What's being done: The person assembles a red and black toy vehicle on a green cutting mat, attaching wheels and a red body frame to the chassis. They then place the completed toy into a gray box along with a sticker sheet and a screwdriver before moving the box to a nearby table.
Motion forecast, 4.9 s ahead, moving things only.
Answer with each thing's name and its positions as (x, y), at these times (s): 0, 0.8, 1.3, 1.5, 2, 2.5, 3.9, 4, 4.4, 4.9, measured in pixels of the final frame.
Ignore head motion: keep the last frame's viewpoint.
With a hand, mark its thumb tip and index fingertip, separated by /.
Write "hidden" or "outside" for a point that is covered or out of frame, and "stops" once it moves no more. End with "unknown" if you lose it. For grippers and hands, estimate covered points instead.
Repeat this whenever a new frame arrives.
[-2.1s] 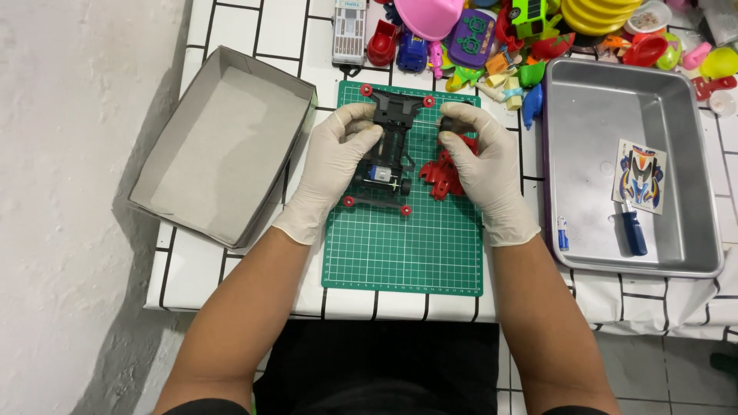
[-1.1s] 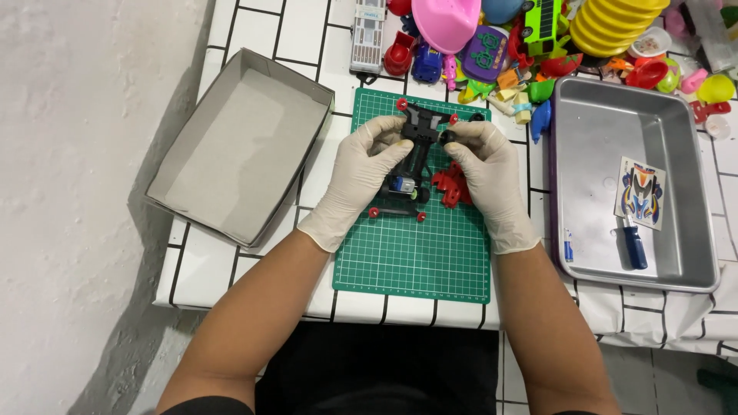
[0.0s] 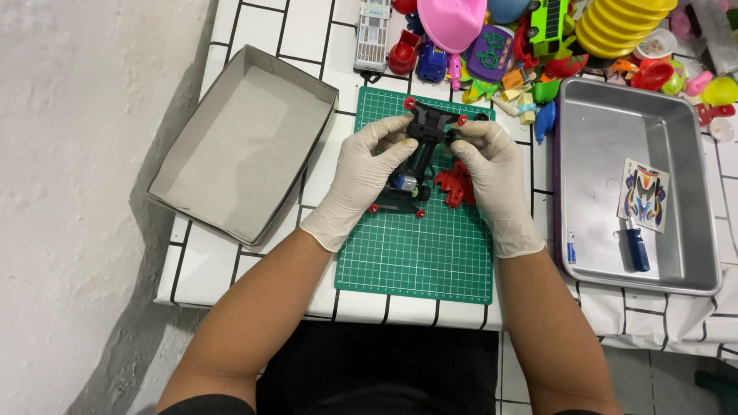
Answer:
black toy car chassis: (415, 158) (419, 159) (429, 162) (457, 157) (533, 126) (535, 122) (406, 204) (407, 198) (445, 176) (450, 167)
small black wheel: (452, 136) (451, 137) (458, 134) (487, 123) (569, 110) (573, 108) (412, 159) (417, 155) (469, 139) (484, 139)
small black wheel: (481, 118) (481, 118) (481, 118) (481, 118) (481, 118) hidden (391, 110) (389, 108) (391, 109) (423, 132)
left hand: (418, 141)/(413, 119) (419, 142)/(413, 120) (426, 149)/(418, 124) (441, 153)/(435, 127) (475, 135)/(488, 114) (468, 121)/(479, 125) (403, 120)/(397, 95) (398, 116)/(393, 90) (405, 113)/(402, 91) (433, 145)/(434, 116)
right hand: (453, 142)/(457, 128) (451, 141)/(457, 128) (443, 145)/(461, 127) (467, 133)/(487, 118) (553, 112)/(564, 116) (561, 108)/(570, 113) (408, 170)/(409, 160) (413, 167)/(413, 159) (460, 148)/(465, 140) (466, 146)/(485, 139)

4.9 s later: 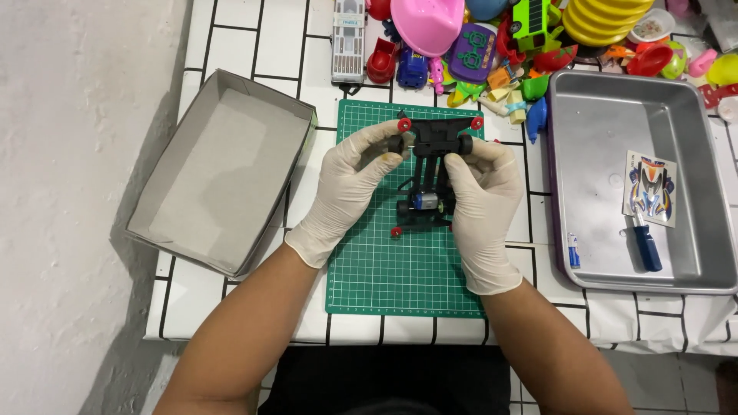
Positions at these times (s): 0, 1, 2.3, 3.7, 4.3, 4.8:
black toy car chassis: (431, 176) (425, 177) (420, 181) (424, 176) (414, 181) (414, 184)
left hand: (408, 156)/(407, 126) (408, 160)/(401, 132) (409, 160)/(400, 142) (423, 170)/(423, 160) (421, 171)/(417, 163) (422, 173)/(421, 152)
right hand: (446, 153)/(466, 144) (443, 154)/(461, 146) (434, 159)/(449, 148) (435, 151)/(494, 118) (423, 169)/(439, 118) (425, 166)/(434, 124)

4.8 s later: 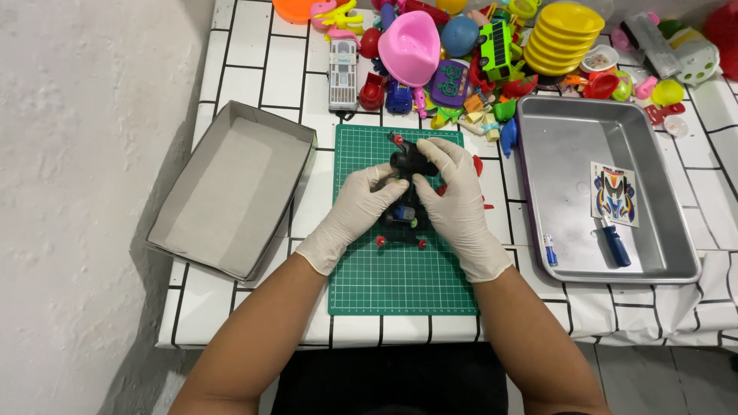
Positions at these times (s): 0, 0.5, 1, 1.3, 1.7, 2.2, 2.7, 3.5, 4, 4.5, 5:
black toy car chassis: (406, 193) (405, 195) (403, 197) (397, 210) (392, 221) (393, 223) (395, 229) (396, 286) (398, 283) (399, 149) (399, 171)
small black wheel: hidden hidden hidden hidden hidden hidden (414, 202) (416, 256) (420, 254) (417, 126) (418, 157)
small black wheel: (397, 160) (398, 161) (398, 164) (384, 178) (372, 192) (372, 194) (372, 202) (373, 256) (378, 252) (383, 124) hidden
thin black plastic clip: (395, 139) (395, 139) (395, 139) (395, 139) (395, 139) (395, 139) (395, 139) hidden hidden hidden (402, 153)
left hand: (413, 182)/(411, 165) (413, 182)/(414, 166) (406, 177)/(409, 167) (355, 145)/(361, 125) (354, 140)/(355, 119) (354, 141)/(356, 121) (358, 141)/(359, 124) (412, 235)/(413, 175) (418, 249)/(419, 179) (400, 197)/(394, 149) (401, 162)/(403, 131)
right hand: (415, 177)/(421, 140) (417, 177)/(420, 143) (418, 177)/(417, 146) (407, 190)/(401, 162) (399, 201)/(390, 176) (399, 202)/(390, 177) (432, 170)/(416, 155) (431, 162)/(412, 146) (438, 158)/(426, 138) (459, 152)/(450, 128) (432, 176)/(419, 153)

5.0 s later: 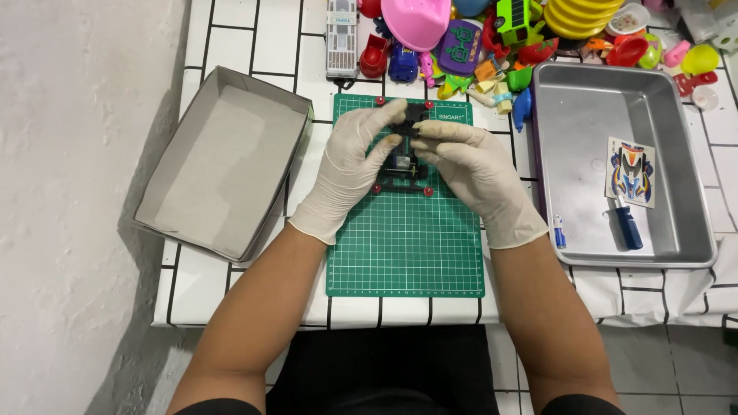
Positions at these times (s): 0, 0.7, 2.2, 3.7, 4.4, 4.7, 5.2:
black toy car chassis: (402, 148) (399, 208) (401, 218) (400, 182) stops
small black wheel: (422, 131) (422, 181) (420, 187) hidden hidden hidden hidden
thin black plastic clip: (406, 128) (417, 154) (447, 121) (399, 169) stops
left hand: (405, 138)/(407, 103) (410, 191)/(420, 144) (400, 210)/(414, 151) (385, 175)/(404, 140) (389, 174)/(397, 165) stops
right hand: (438, 154)/(424, 127) (420, 159)/(416, 143) (450, 131)/(455, 119) (408, 175)/(404, 162) (411, 177)/(405, 165) stops

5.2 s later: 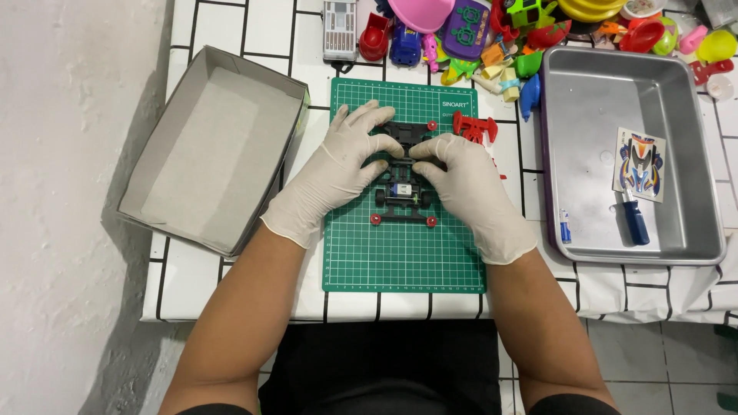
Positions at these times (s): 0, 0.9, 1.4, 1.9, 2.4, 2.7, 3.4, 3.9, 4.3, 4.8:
black toy car chassis: (404, 173) (403, 174) (403, 174) (403, 176) (402, 176) (403, 173) (406, 171) (404, 168) (403, 152) (405, 107)
small black wheel: hidden hidden hidden hidden hidden hidden hidden hidden (423, 121) (424, 75)
left hand: (389, 165)/(398, 157) (390, 167)/(398, 158) (388, 165)/(395, 160) (390, 171)/(395, 165) (391, 177)/(400, 150) (390, 175)/(400, 148) (392, 173)/(404, 144) (390, 170)/(405, 139) (386, 144)/(396, 130) (413, 133)/(399, 91)
right hand: (416, 168)/(410, 153) (421, 167)/(412, 157) (411, 169)/(404, 162) (410, 172)/(402, 165) (412, 171)/(403, 158) (411, 166)/(408, 154) (408, 163)/(406, 152) (408, 165)/(403, 153) (494, 124)/(479, 102) (459, 198)/(493, 146)

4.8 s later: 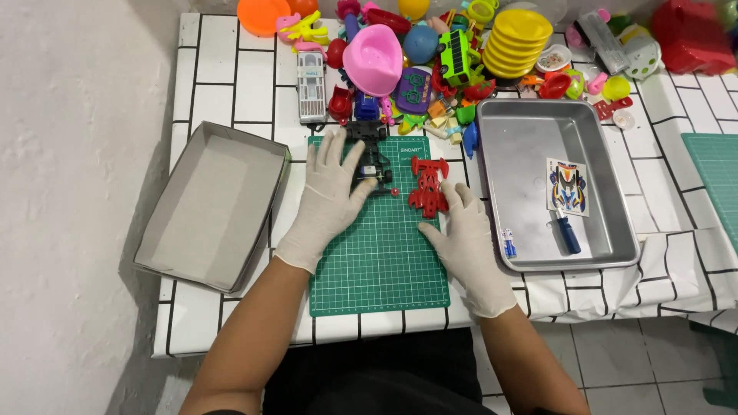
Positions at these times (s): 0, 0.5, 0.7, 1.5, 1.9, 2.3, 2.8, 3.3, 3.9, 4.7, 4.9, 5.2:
black toy car chassis: (368, 159) (369, 164) (371, 170) (369, 171) (366, 176) stops
red toy car body: (428, 187) (430, 183) (426, 182) (418, 155) (370, 135) (361, 148) (343, 134) (339, 138) (339, 140) (343, 148) stops
small black wheel: (382, 133) (384, 137) (384, 145) (382, 146) hidden hidden hidden (379, 150) stops
small red plastic latch: hidden hidden hidden hidden hidden hidden hidden hidden (394, 163) (381, 166) (383, 166) (375, 174)
left hand: (377, 179)/(363, 146) (388, 201)/(378, 159) (387, 208)/(387, 168) (396, 204)/(388, 159) (371, 176)/(365, 141) (355, 163)/(352, 143) (345, 159)/(337, 145) (344, 156)/(336, 143) (346, 157)/(342, 142) (355, 162)/(347, 145) stops
right hand: (421, 228)/(443, 183) (427, 217)/(441, 186) (426, 217)/(436, 186) (440, 173)/(445, 161) (382, 165)/(391, 147) (354, 185)/(356, 162) (368, 178)/(373, 148) (390, 168)/(391, 141) (387, 165)/(396, 147) (380, 170)/(385, 169) (381, 169)/(386, 164) (375, 177)/(377, 175)

